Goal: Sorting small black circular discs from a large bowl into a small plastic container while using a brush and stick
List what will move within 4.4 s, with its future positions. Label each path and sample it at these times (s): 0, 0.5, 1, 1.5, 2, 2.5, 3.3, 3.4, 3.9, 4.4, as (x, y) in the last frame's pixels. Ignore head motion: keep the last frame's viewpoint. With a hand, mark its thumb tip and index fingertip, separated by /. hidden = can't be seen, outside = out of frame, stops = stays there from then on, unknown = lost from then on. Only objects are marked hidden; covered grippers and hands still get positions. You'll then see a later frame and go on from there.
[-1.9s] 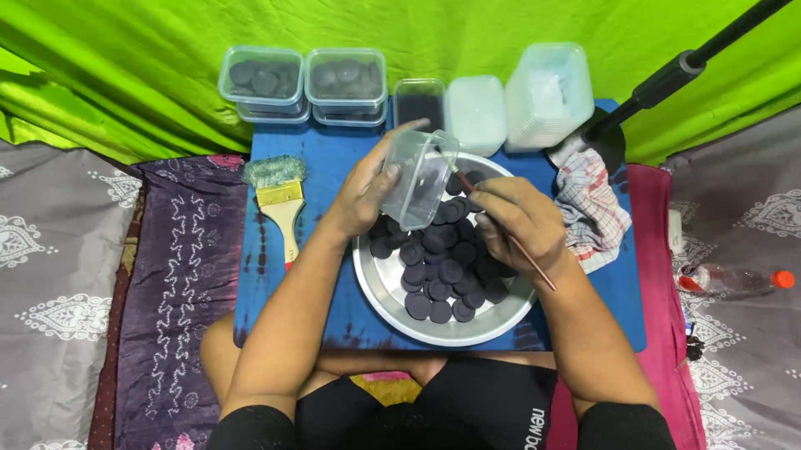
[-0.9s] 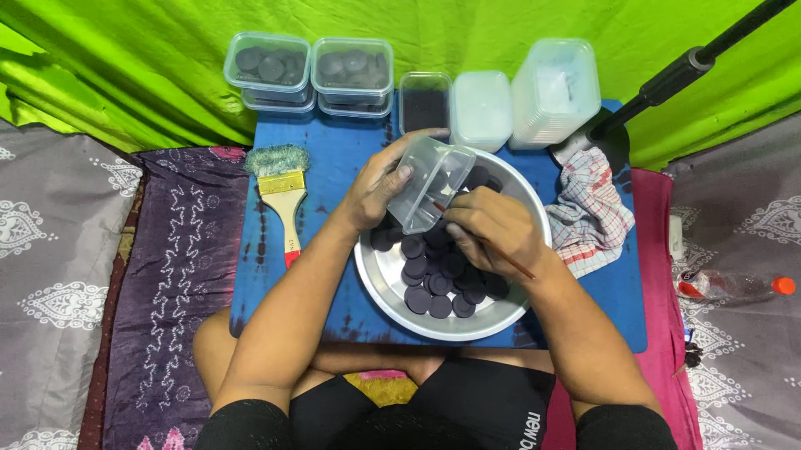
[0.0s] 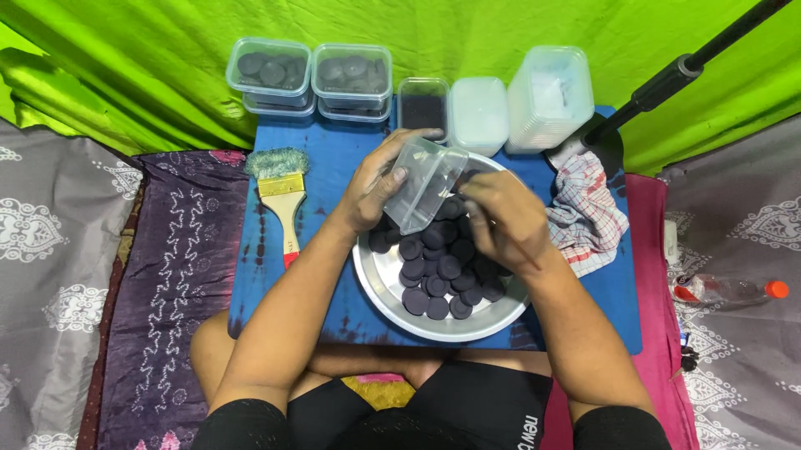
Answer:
thin brown-handled paintbrush: (498, 226) (476, 242) (497, 216) (479, 239) (486, 226) (482, 230) (484, 234) (495, 218) (474, 226) (477, 234)
left hand: (403, 172)/(438, 131) (402, 172)/(433, 131) (397, 171)/(431, 129) (401, 166)/(430, 126) (401, 168)/(434, 126) (396, 157)/(430, 129) (400, 145)/(433, 118) (393, 150)/(426, 118) stops
right hand: (467, 201)/(461, 192) (441, 231)/(432, 227) (474, 200)/(465, 186) (446, 228)/(437, 224) (462, 202)/(452, 189) (446, 219)/(436, 214) (452, 220)/(439, 213) (473, 199)/(461, 185) (447, 214)/(440, 210) (441, 224)/(439, 218)

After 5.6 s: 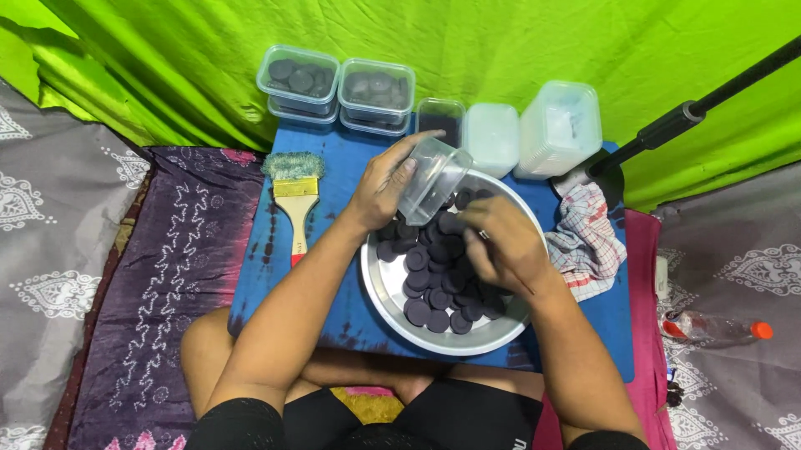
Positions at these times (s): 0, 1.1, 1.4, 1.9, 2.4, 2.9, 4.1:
right hand: (466, 228)/(458, 219) (455, 241)/(447, 236) (458, 232)/(456, 227) (458, 233)/(454, 227) (483, 218)/(474, 204) (463, 232)/(458, 229) (467, 226)/(459, 219)

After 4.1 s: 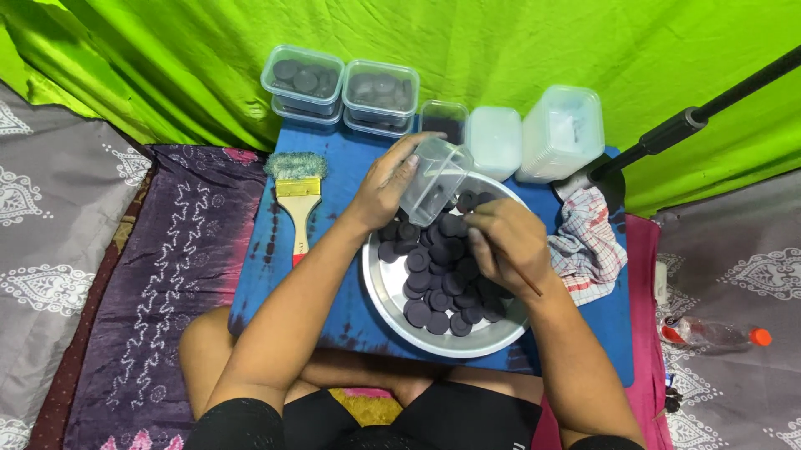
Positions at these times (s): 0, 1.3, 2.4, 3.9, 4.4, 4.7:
empty clear plastic container: (434, 181) (447, 192) (440, 183) (441, 183) (439, 186) (440, 192)
thin brown-handled paintbrush: (496, 246) (476, 239) (511, 253) (484, 243) (496, 250) (482, 245)
left hand: (414, 155)/(442, 135) (432, 167)/(459, 146) (411, 157)/(435, 155) (409, 164)/(432, 138) (406, 155)/(439, 135) (410, 151)/(447, 144)
right hand: (470, 228)/(461, 220) (462, 217)/(458, 207) (489, 251)/(483, 226) (458, 219)/(457, 213) (465, 223)/(463, 213) (453, 233)/(449, 229)

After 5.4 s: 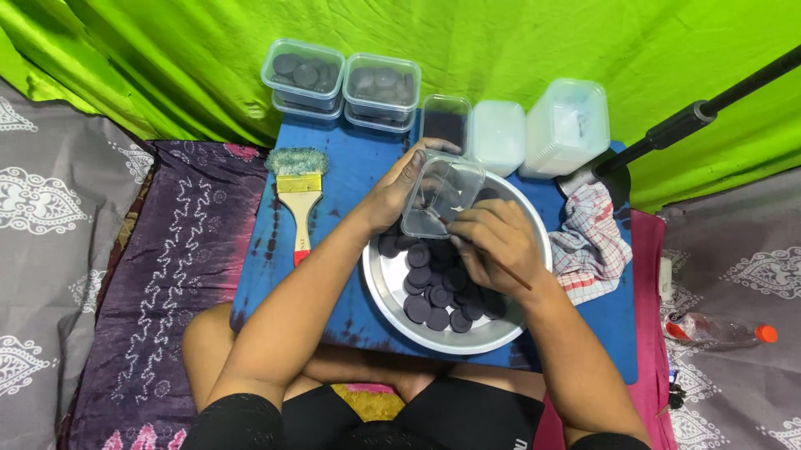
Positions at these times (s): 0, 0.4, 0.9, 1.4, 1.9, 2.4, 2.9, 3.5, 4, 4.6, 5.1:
empty clear plastic container: (442, 195) (438, 199) (441, 200) (440, 198) (442, 202) (445, 195) (450, 199) (450, 197) (449, 185) (448, 162) (452, 163)
thin brown-handled paintbrush: (478, 249) (491, 245) (481, 247) (475, 254) (486, 238) (478, 246) (482, 246) (471, 256) (497, 237) (494, 237) (481, 220)
left hand: (420, 154)/(458, 152) (420, 153)/(454, 154) (427, 156)/(463, 160) (429, 157)/(462, 159) (430, 157)/(461, 160) (445, 176)/(459, 154) (441, 169)/(457, 156) (437, 165)/(456, 153) (441, 170)/(449, 141) (433, 163)/(433, 114) (439, 170)/(443, 123)
right hand: (451, 235)/(450, 231) (464, 221)/(461, 216) (458, 228)/(453, 222) (448, 241)/(445, 232) (467, 220)/(459, 206) (453, 230)/(450, 219) (457, 230)/(452, 219) (444, 241)/(443, 239) (474, 209)/(470, 199) (472, 209)/(471, 198) (465, 202)/(464, 195)

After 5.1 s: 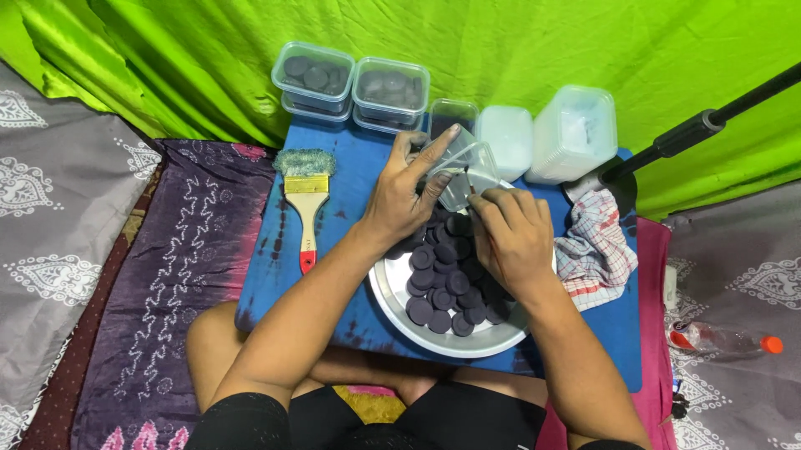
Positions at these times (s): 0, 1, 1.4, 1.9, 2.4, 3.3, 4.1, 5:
thin brown-handled paintbrush: (488, 225) (493, 228) (492, 236) (499, 229) (508, 219) (510, 225) (500, 234) (496, 229)
left hand: (448, 175)/(453, 128) (446, 174)/(448, 124) (455, 181)/(451, 131) (458, 182)/(450, 133) (457, 181)/(448, 132) (460, 184)/(452, 134) stops
right hand: (473, 207)/(472, 200) (486, 204)/(475, 197) (474, 216)/(464, 211) (486, 210)/(481, 204) (498, 206)/(493, 202) (497, 206)/(492, 204) (477, 213)/(476, 211) (475, 208)/(473, 206)

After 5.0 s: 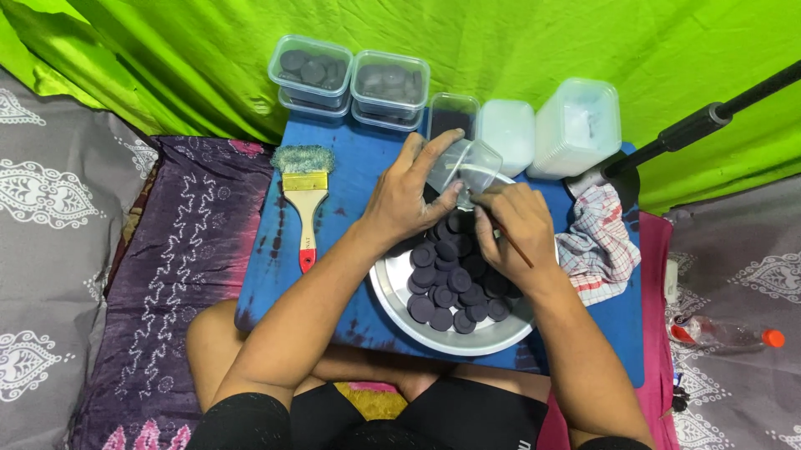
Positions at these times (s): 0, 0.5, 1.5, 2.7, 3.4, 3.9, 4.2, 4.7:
thin brown-handled paintbrush: (498, 226) (516, 223) (516, 231) (504, 230) (510, 231) (521, 213) (523, 224) (517, 228)
right hand: (477, 205)/(474, 202) (496, 199)/(488, 191) (492, 206)/(484, 198) (475, 211)/(476, 213) (483, 210)/(481, 212) (508, 196)/(501, 189) (502, 200)/(495, 198) (489, 208)/(482, 210)

